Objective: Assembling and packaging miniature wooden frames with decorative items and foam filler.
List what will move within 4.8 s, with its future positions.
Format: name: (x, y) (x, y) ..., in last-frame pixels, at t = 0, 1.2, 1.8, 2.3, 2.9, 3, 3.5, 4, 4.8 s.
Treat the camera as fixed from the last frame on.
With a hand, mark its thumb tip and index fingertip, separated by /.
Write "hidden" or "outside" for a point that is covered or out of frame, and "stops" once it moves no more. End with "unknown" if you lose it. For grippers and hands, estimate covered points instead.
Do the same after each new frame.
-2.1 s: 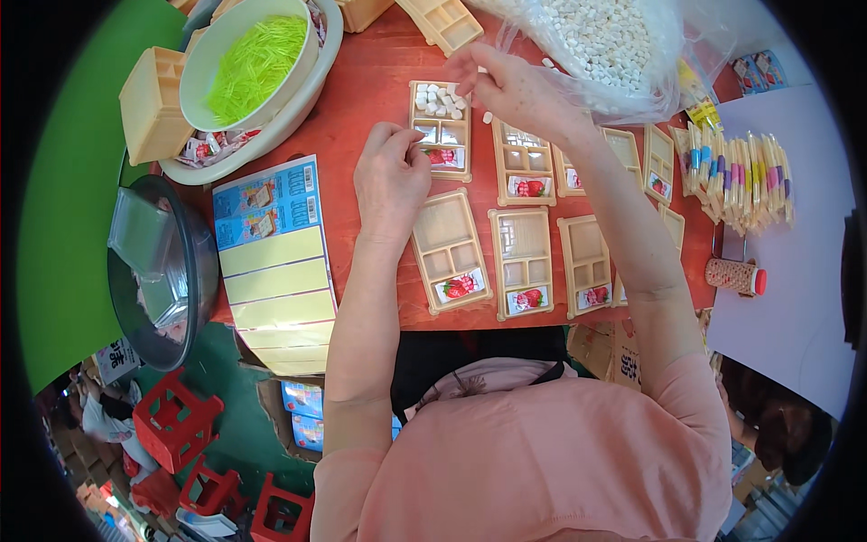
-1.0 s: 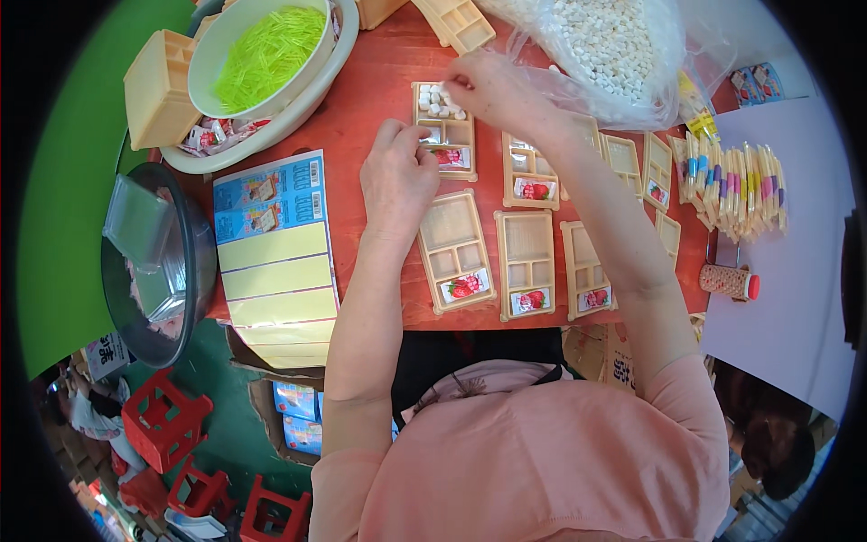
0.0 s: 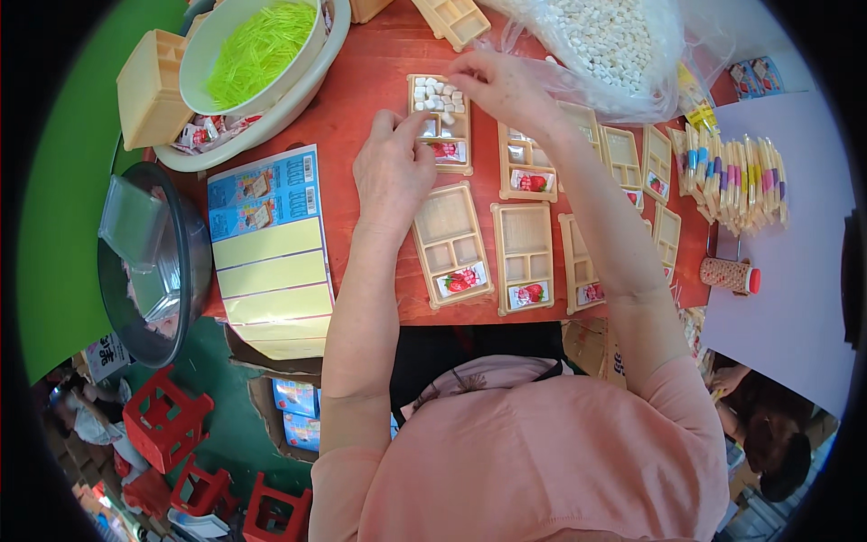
beige compartment tray with strawberry packet: (527, 161) (527, 161) (527, 161) (527, 161) (527, 161) (535, 149) (532, 138) (579, 91) (581, 90)
handful of white foam pieces: hidden hidden hidden hidden hidden hidden (607, 74) (671, 64) (633, 66)
left hand: (418, 145)/(424, 119) (418, 146)/(422, 122) (413, 140)/(415, 126) (387, 125)/(387, 117) (496, 158)/(478, 163) (496, 151)/(479, 158) (500, 144)/(490, 150) (547, 87)/(536, 91) (573, 87)/(554, 74)
right hand: (447, 85)/(450, 77) (454, 111)/(460, 106) (572, 31)/(570, 31) (563, 47)/(574, 30) (578, 50)/(576, 42) (584, 54)/(586, 46) (563, 75)/(558, 57) (608, 36)/(595, 34) (598, 46)/(583, 34)

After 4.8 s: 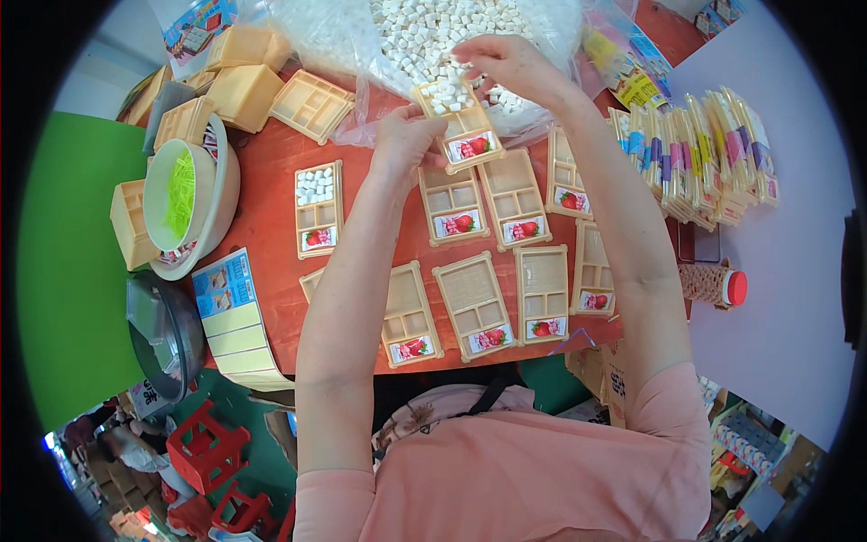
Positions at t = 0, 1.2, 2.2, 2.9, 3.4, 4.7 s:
beige compartment tray with strawberry packet: (457, 122) (462, 131) (442, 148) (397, 205) (380, 196) (380, 196)
beige compartment tray with strawberry packet: (452, 201) (452, 201) (452, 201) (452, 201) (459, 193) (453, 118)
handful of white foam pieces: (448, 89) (378, 184) stops
left hand: (446, 123)/(437, 112) (457, 126)/(443, 110) (431, 144)/(421, 123) (381, 207)/(364, 190) (467, 243)/(460, 236) (446, 115)/(454, 113)
right hand: (467, 64)/(456, 55) (463, 103)/(466, 93) (443, 104)/(443, 98) (491, 74)/(498, 69) (462, 186)/(472, 179) (467, 73)/(460, 57)

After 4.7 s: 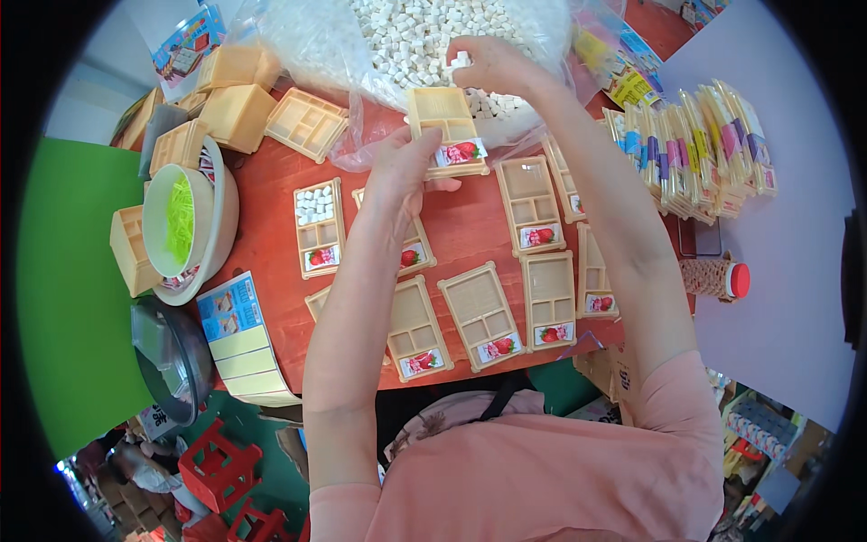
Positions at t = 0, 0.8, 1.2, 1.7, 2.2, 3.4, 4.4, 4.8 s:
beige compartment tray with strawberry packet: (447, 131) (464, 128) (471, 135) (463, 137) (465, 148) (456, 221) (465, 250) (462, 241)
handful of white foam pieces: (461, 62) (462, 93) (455, 106) (433, 192) stops
left hand: (440, 129)/(447, 125) (457, 127)/(457, 114) (464, 132)/(465, 119) (452, 133)/(454, 122) (459, 144)/(459, 132) (450, 198)/(452, 182) (461, 223)/(466, 202) (461, 221)/(462, 197)
right hand: (457, 83)/(449, 67) (469, 80)/(464, 71) (458, 100)/(458, 95) (473, 105)/(479, 101) (467, 113)/(470, 106) (493, 131)/(490, 116) (469, 220)/(462, 212) (473, 132)/(468, 113)

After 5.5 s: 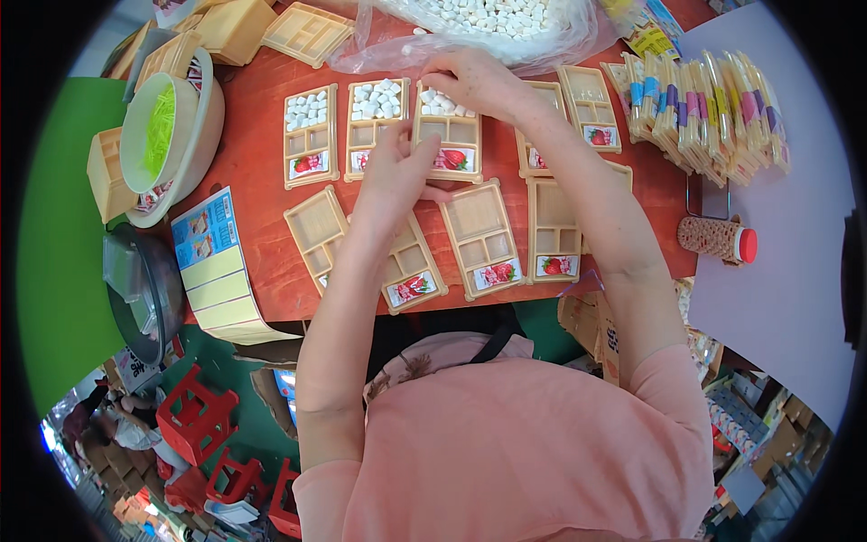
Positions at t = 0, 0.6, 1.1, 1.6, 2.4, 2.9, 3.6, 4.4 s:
beige compartment tray with strawberry packet: (538, 135) (538, 135) (535, 123) (492, 98) (490, 50) (482, 47) (502, 54) (534, 101)
handful of white foam pieces: hidden hidden hidden hidden (484, 9) (470, 26) (497, 20) (547, 110)
left hand: (440, 139)/(427, 129) (444, 149)/(421, 134) (517, 124)/(499, 133) (489, 102)/(486, 92) (480, 49)/(483, 42) (474, 50)/(477, 43) (491, 51)/(493, 45) (518, 100)/(519, 92)
right hand: (426, 84)/(428, 80) (439, 68)/(450, 62) (530, 77)/(534, 73) (493, 33)/(495, 22) (476, 20)/(469, 5) (496, 19)/(493, 6) (493, 21)/(482, 9) (522, 41)/(515, 35)

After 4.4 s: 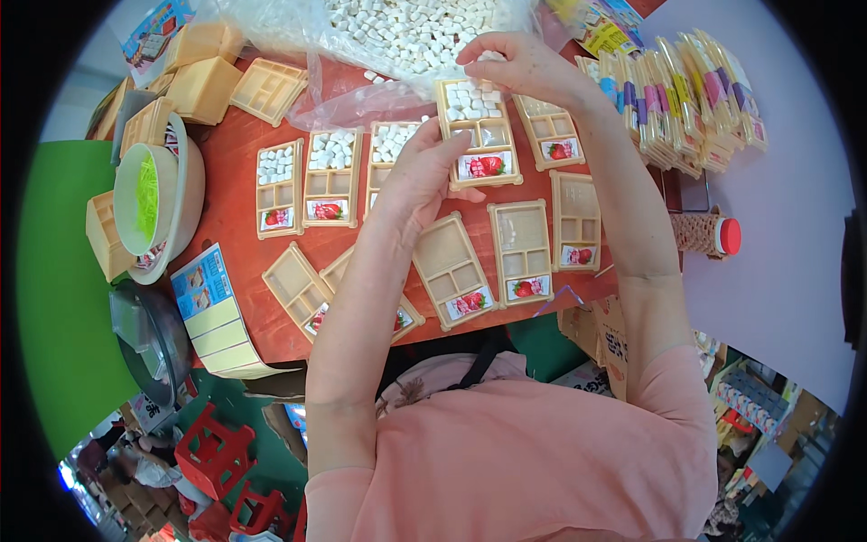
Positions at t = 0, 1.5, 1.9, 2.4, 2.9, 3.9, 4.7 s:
beige compartment tray with strawberry packet: (478, 131) (479, 170) stops
left hand: (467, 131)/(470, 120) (468, 182)/(452, 171) (447, 177)/(453, 157) (434, 151)/(429, 148) (441, 143)/(438, 140) (460, 169)/(466, 146) (428, 115)/(429, 113)
right hand: (464, 68)/(459, 62) (450, 122)/(447, 118) (513, 107)/(508, 101) (472, 133)/(475, 125) (519, 121)/(516, 112) (471, 107)/(473, 102) (529, 92)/(530, 85)

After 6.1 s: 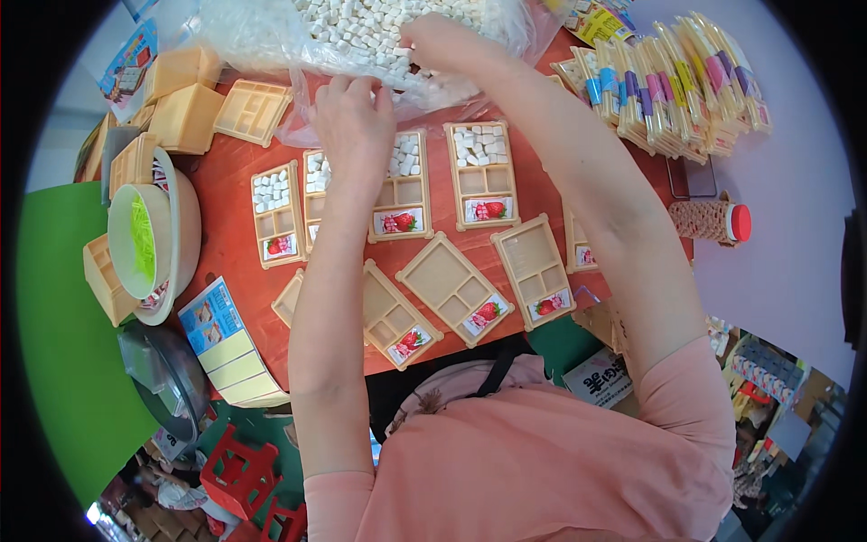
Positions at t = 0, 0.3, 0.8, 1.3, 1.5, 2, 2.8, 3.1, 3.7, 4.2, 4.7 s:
handful of white foam pieces: hidden (477, 24) (536, 87) (530, 99) stops
left hand: (388, 94)/(376, 87) (436, 110)/(426, 94) (519, 140)/(513, 128) (546, 170)/(539, 158) (541, 144)/(532, 126) (536, 148)/(525, 119) (481, 118)/(483, 100) (464, 170)/(465, 149) (517, 203)/(498, 160) (463, 249)/(452, 218) (535, 307)/(541, 282)
right hand: (408, 55)/(407, 44) (469, 43)/(466, 27) (534, 90)/(531, 74) (535, 91)/(531, 79) (547, 84)/(541, 75) (555, 116)/(544, 101) (586, 62)/(578, 52) (556, 92)/(555, 89) (514, 78)/(521, 75) (409, 59)/(407, 21) (474, 53)/(465, 41)

